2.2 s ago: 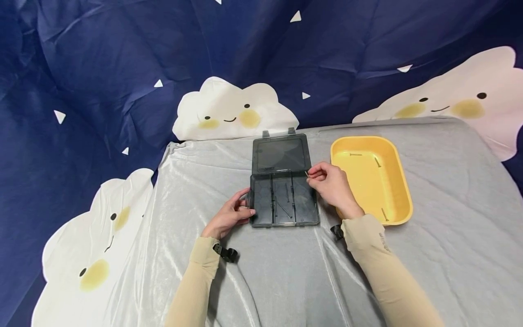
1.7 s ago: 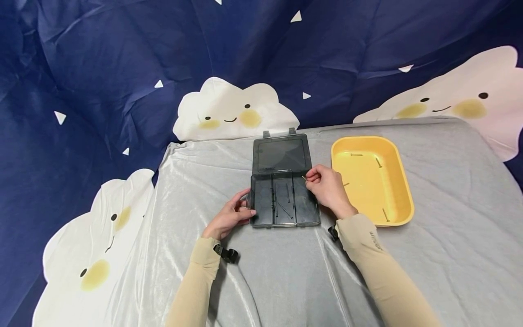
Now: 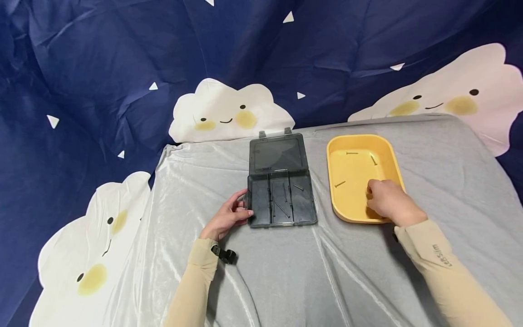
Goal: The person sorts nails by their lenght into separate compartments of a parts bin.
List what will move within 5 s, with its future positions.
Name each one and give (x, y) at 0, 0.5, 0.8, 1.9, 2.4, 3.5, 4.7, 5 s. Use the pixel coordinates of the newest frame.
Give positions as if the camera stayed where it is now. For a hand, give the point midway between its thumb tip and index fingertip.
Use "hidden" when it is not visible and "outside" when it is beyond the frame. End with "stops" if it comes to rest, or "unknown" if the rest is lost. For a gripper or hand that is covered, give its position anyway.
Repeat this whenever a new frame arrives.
short brass nail: (379, 211) (379, 211) (377, 209) (360, 200) (352, 188) (308, 191) (293, 195) (293, 195)
right hand: (377, 199) (383, 204) (382, 203) (370, 196) (360, 188) (318, 191) (309, 189) (321, 181)

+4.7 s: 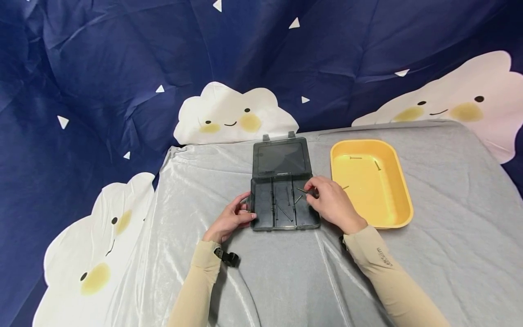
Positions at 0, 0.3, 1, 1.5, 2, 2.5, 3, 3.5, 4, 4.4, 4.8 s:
short brass nail: (346, 187) (346, 187) (346, 187) (341, 190) (343, 193) (346, 202) (347, 202) (348, 198) (343, 186) (324, 189) (307, 199)
right hand: (313, 192) (324, 184) (351, 189) (350, 194) (351, 196) (355, 206) (355, 207) (357, 198) (350, 188) (332, 191) (317, 200)

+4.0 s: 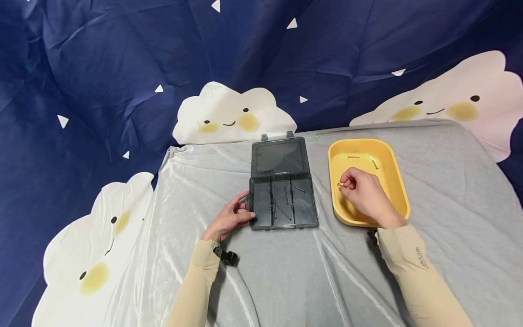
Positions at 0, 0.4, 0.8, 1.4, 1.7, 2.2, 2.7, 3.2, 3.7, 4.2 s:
short brass nail: (341, 184) (322, 188) (305, 198) (310, 202) stops
short brass nail: (354, 156) (354, 156) (354, 156) (354, 156) (354, 156) (354, 156) (350, 157) (352, 163) (352, 175) (352, 173)
right hand: (348, 186) (329, 190) (315, 198) (320, 190) (335, 174) (358, 155) (355, 162) (358, 165) (361, 181) (358, 175)

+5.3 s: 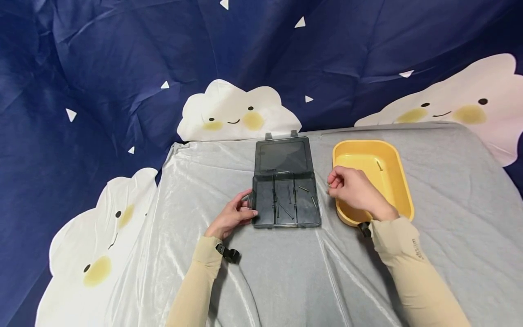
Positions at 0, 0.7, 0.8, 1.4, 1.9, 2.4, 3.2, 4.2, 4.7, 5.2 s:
short brass nail: (329, 188) (308, 201) (307, 204) (303, 215) stops
short brass nail: (380, 165) (380, 165) (380, 165) (380, 165) hidden hidden (373, 173) (372, 175) (371, 172) (371, 170)
right hand: (336, 188) (315, 201) (314, 202) (319, 194) (359, 164) (376, 170) (382, 170) (377, 183) (377, 175) (377, 171)

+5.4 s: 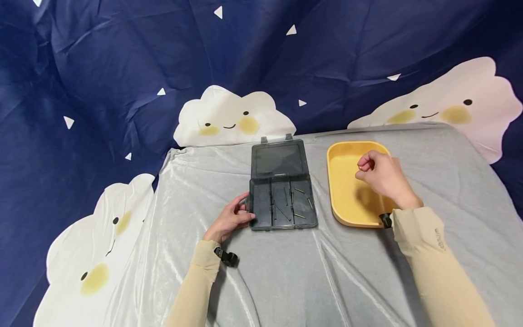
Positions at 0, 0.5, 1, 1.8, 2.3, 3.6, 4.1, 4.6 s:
short brass nail: (359, 170) (344, 169) (320, 178) (302, 194) (301, 196) stops
left hand: (258, 204) (258, 205) (258, 205) (258, 205) (258, 205) (257, 177) stops
right hand: (365, 170) (351, 169) (327, 177) (310, 195) (309, 197) (313, 169) stops

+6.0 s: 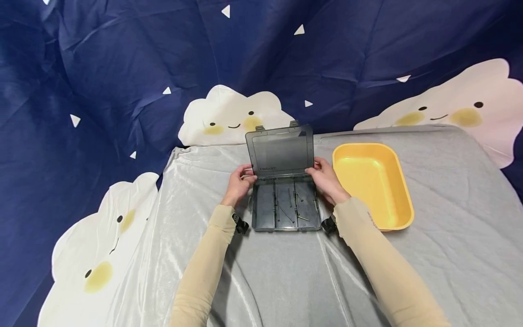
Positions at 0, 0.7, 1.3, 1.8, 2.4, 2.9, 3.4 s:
dark translucent parts bin with hinged lid: (284, 179) (284, 186) (284, 199) stops
left hand: (261, 171) (259, 155) (268, 190) (275, 217) (277, 228) (278, 230) (281, 224)
right hand: (317, 163) (311, 149) (301, 187) (305, 212) (309, 222) stops

